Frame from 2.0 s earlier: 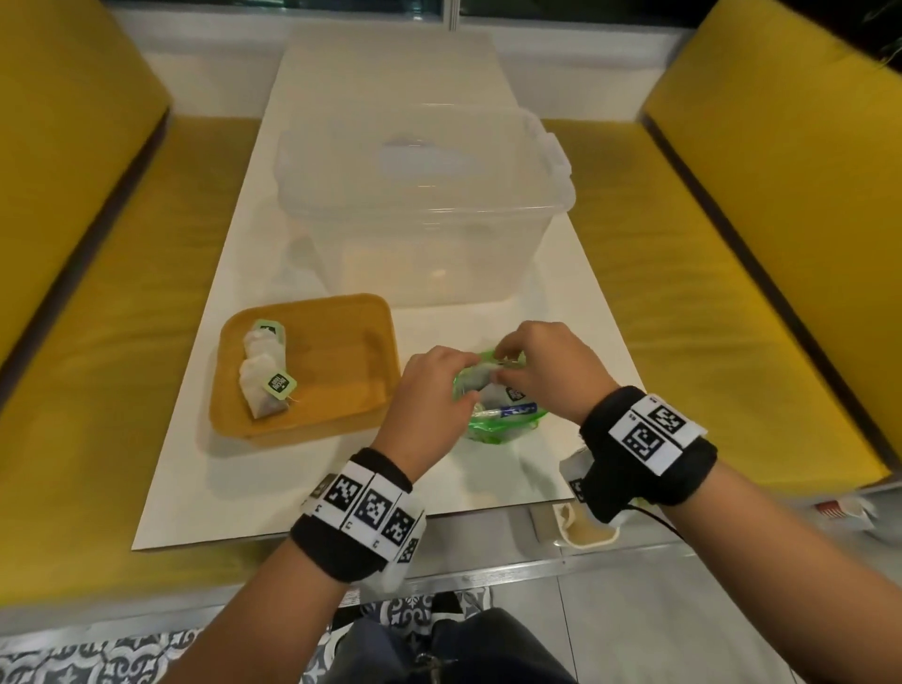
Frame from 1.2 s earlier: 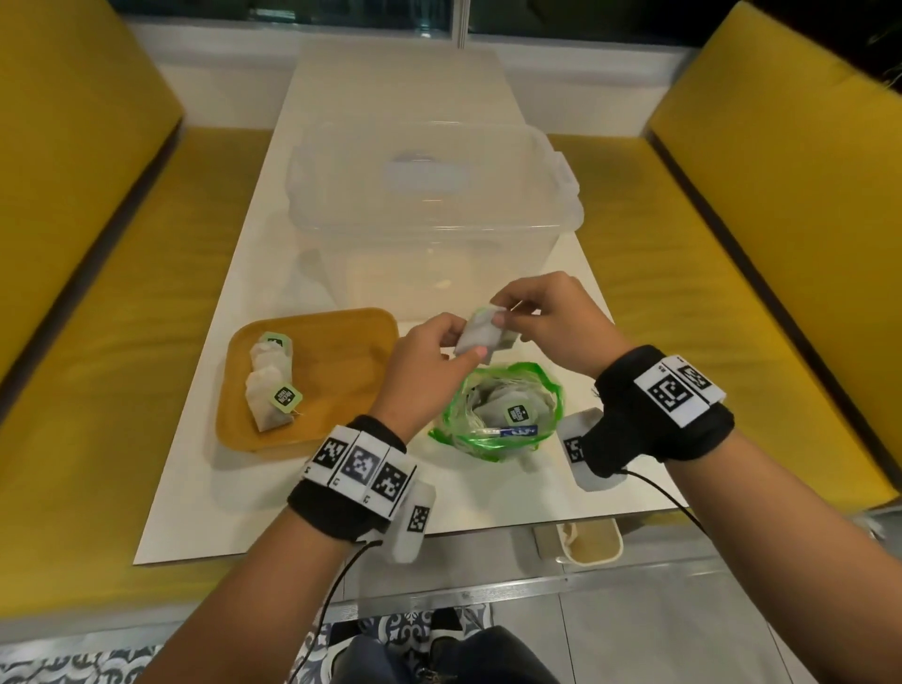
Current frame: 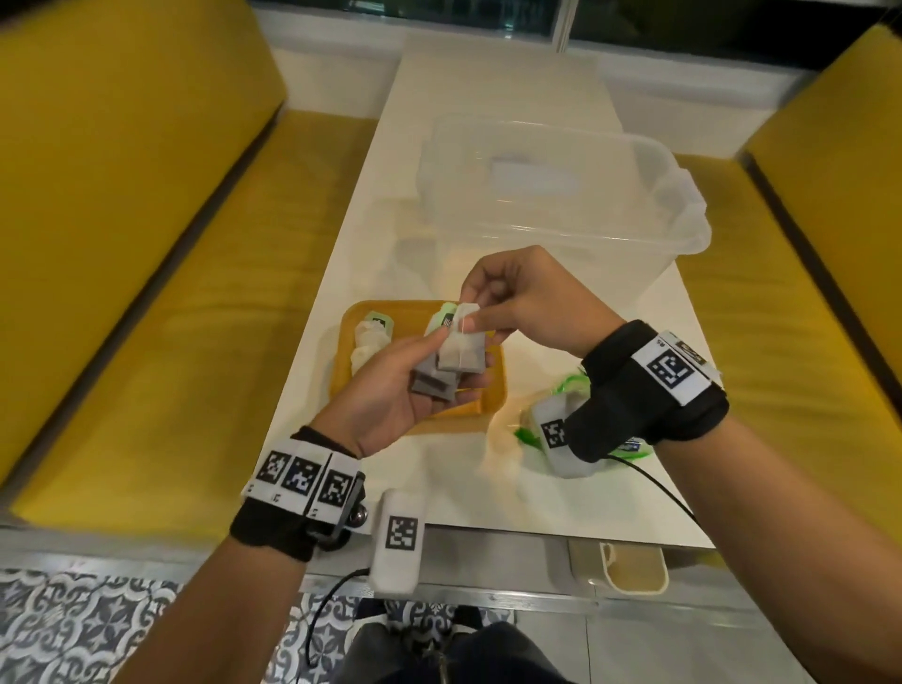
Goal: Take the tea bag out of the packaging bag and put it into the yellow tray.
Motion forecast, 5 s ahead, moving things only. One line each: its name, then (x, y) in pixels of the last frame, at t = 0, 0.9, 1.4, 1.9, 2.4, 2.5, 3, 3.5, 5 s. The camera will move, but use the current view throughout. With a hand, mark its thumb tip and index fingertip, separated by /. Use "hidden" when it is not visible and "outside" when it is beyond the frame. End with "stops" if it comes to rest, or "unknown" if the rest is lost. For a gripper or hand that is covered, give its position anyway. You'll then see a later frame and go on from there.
bunch of white tea bags: (448, 355) (229, 375) (278, 379) (297, 375) (298, 377) (299, 378) (307, 378) (322, 386) (302, 371)
left hand: (444, 328)/(480, 340) (227, 360)/(259, 348) (282, 362)/(306, 356) (302, 361)/(323, 357) (302, 365)/(324, 360) (302, 366)/(325, 361) (315, 368)/(333, 360) (327, 373)/(351, 376) (309, 361)/(330, 357)
right hand: (459, 325)/(465, 310) (371, 359)/(364, 357) (371, 366)/(370, 367) (373, 331)/(373, 326) (374, 314)/(379, 319) (371, 316)/(380, 317) (367, 358)/(374, 338) (376, 350)/(375, 342) (383, 355)/(387, 350)

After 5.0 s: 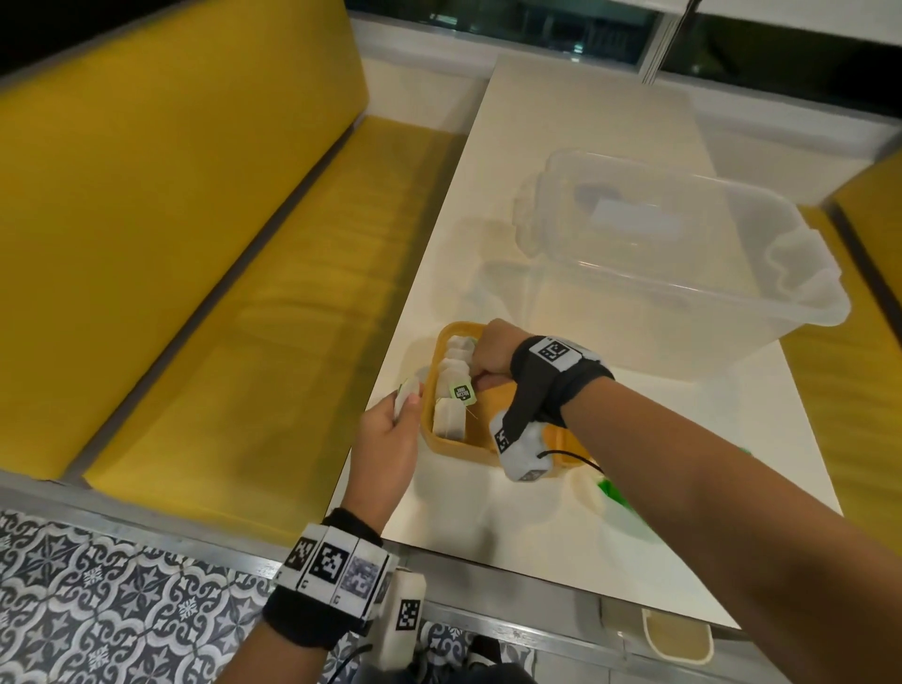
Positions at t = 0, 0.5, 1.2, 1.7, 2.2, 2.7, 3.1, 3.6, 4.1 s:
left hand: (413, 387)/(435, 387) (417, 389)/(439, 391) (418, 386)/(439, 389) (421, 384)/(440, 386) (419, 384)/(438, 387) (407, 385)/(421, 373) (415, 388)/(433, 385) (412, 389)/(430, 387) (414, 385)/(432, 380)
right hand: (470, 384)/(476, 380) (464, 363)/(461, 367) (458, 337)/(445, 334) (451, 337)/(459, 334) (436, 382)/(449, 357) (452, 361)/(456, 350) (458, 409)/(473, 405) (454, 406)/(462, 400) (459, 381)/(463, 387)

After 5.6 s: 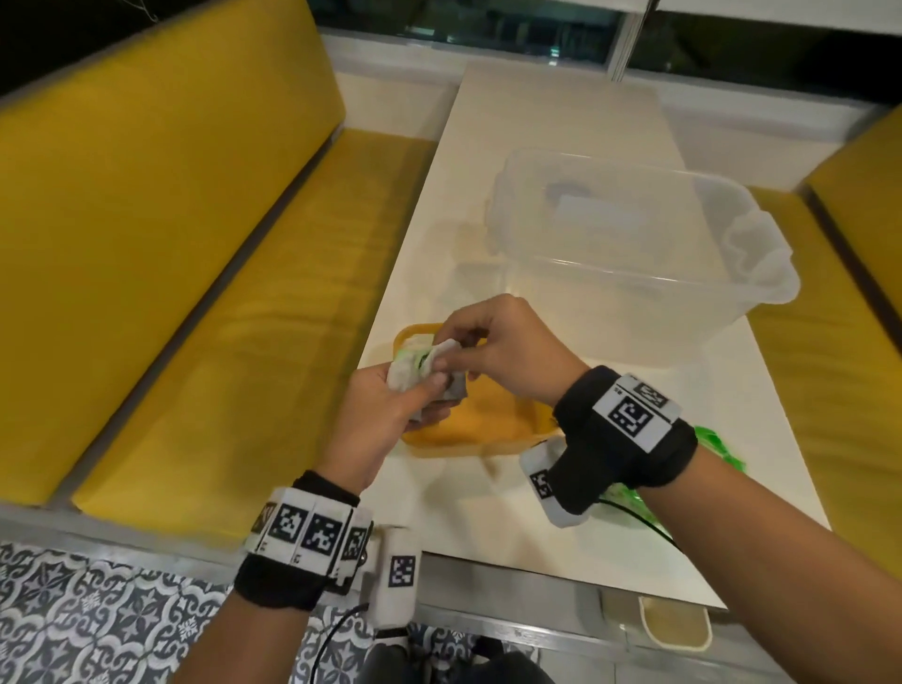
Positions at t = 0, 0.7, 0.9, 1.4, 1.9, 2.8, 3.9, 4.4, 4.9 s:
bunch of white tea bags: (426, 371) (328, 401) (342, 400) (407, 381) (428, 405) (430, 406) hidden hidden (439, 390)
left hand: (445, 375)/(447, 373) (339, 392)/(349, 386) (352, 389)/(361, 383) (420, 375)/(393, 358) (452, 439)/(418, 384) (456, 433)/(437, 375) (451, 426)/(430, 370) (450, 428)/(432, 379) (422, 363)/(426, 359)
right hand: (437, 358)/(437, 355) (416, 396)/(415, 396) (417, 395)/(418, 392) (409, 375)/(399, 358) (438, 388)/(431, 393) (442, 404)/(452, 404) (443, 415)/(437, 401) (447, 399)/(454, 407) (440, 350)/(436, 352)

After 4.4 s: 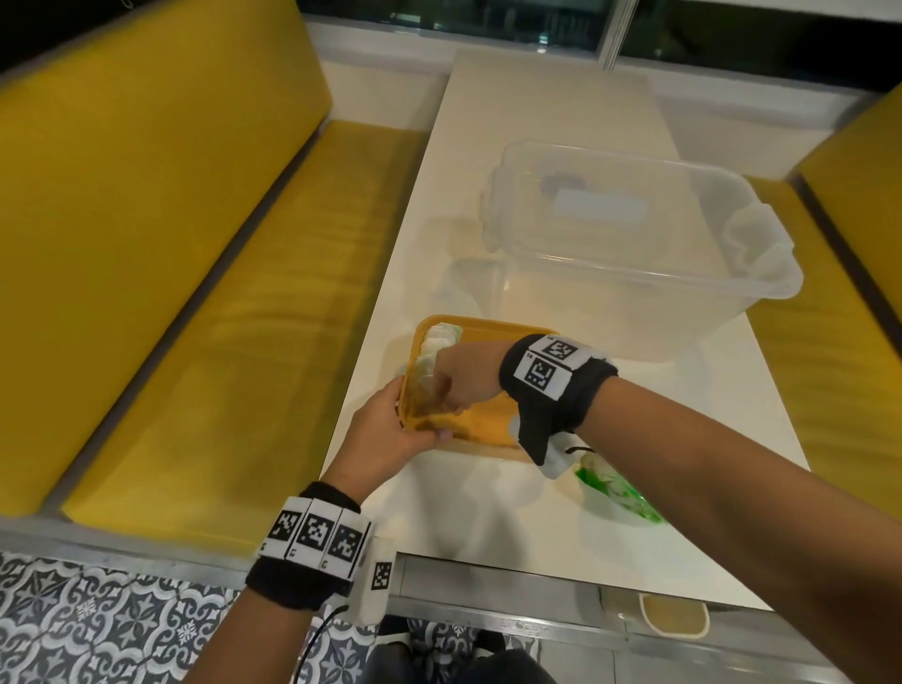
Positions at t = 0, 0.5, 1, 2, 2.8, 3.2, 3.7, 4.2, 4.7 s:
bunch of white tea bags: hidden hidden hidden (686, 472) (730, 396) (677, 386) (604, 403) (483, 373) (391, 375)
left hand: (452, 431)/(432, 381) (421, 364)/(425, 360) (422, 371)/(427, 374) (626, 450)/(629, 415) (678, 383)/(671, 369) (702, 381)/(721, 386) (635, 403)/(642, 394) (484, 351)/(494, 348) (401, 342)/(421, 357)
right hand: (447, 401)/(455, 408) (439, 350)/(435, 352) (443, 349)/(439, 359) (706, 452)/(709, 442) (743, 372)/(737, 382) (678, 359)/(665, 358) (624, 388)/(628, 381) (537, 351)/(537, 348) (450, 356)/(450, 358)

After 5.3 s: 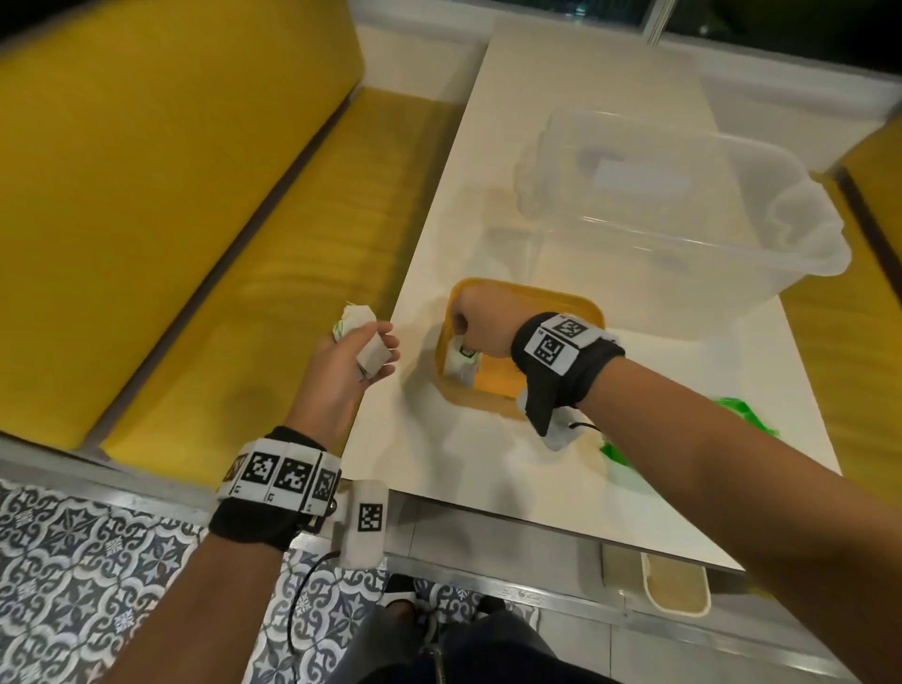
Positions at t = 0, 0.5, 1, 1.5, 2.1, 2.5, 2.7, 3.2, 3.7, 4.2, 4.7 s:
bunch of white tea bags: (364, 340) (374, 347) (417, 346) (458, 342) (415, 332) (390, 335) (390, 340) (409, 339) (449, 345) (481, 342) (412, 321)
left hand: (375, 321)/(391, 326) (382, 332)/(399, 332) (441, 346)/(444, 339) (462, 322)/(483, 319) (421, 308)/(445, 316) (401, 316)/(420, 324) (394, 325)/(414, 325) (414, 335)/(434, 324) (459, 338)/(471, 337) (485, 324)/(498, 328) (410, 304)/(433, 311)
right hand: (475, 336)/(469, 339) (478, 336)/(468, 342) (429, 301)/(427, 302) (473, 321)/(477, 314) (475, 311)/(475, 297) (478, 335)/(468, 338) (468, 344)/(459, 342) (464, 301)/(460, 313) (451, 321)/(445, 316) (483, 321)/(487, 317) (501, 321)/(500, 321)

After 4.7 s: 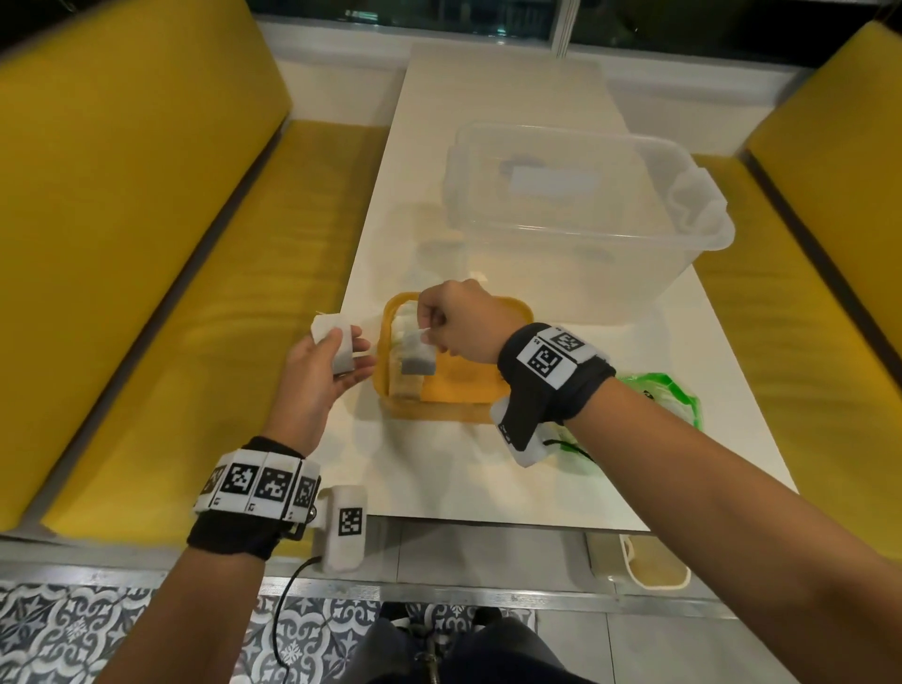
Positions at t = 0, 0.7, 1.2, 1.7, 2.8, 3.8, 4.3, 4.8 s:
bunch of white tea bags: (333, 343) (355, 358) (396, 355) (408, 371) (428, 384) (428, 384) (428, 384) hidden
bunch of white tea bags: hidden hidden hidden hidden (645, 432) (649, 368) (565, 363) (479, 352)
left hand: (337, 327)/(360, 331) (359, 334)/(381, 342) (413, 352)/(421, 348) (349, 356)/(359, 347) (580, 383)/(597, 381) (600, 366)/(592, 341) (588, 340)/(616, 352) (507, 343)/(510, 343)
right hand: (430, 331)/(429, 332) (434, 318)/(416, 327) (405, 340)/(405, 339) (420, 351)/(409, 355) (655, 428)/(654, 419) (670, 340)/(654, 344) (566, 327)/(551, 323) (494, 332)/(495, 318)

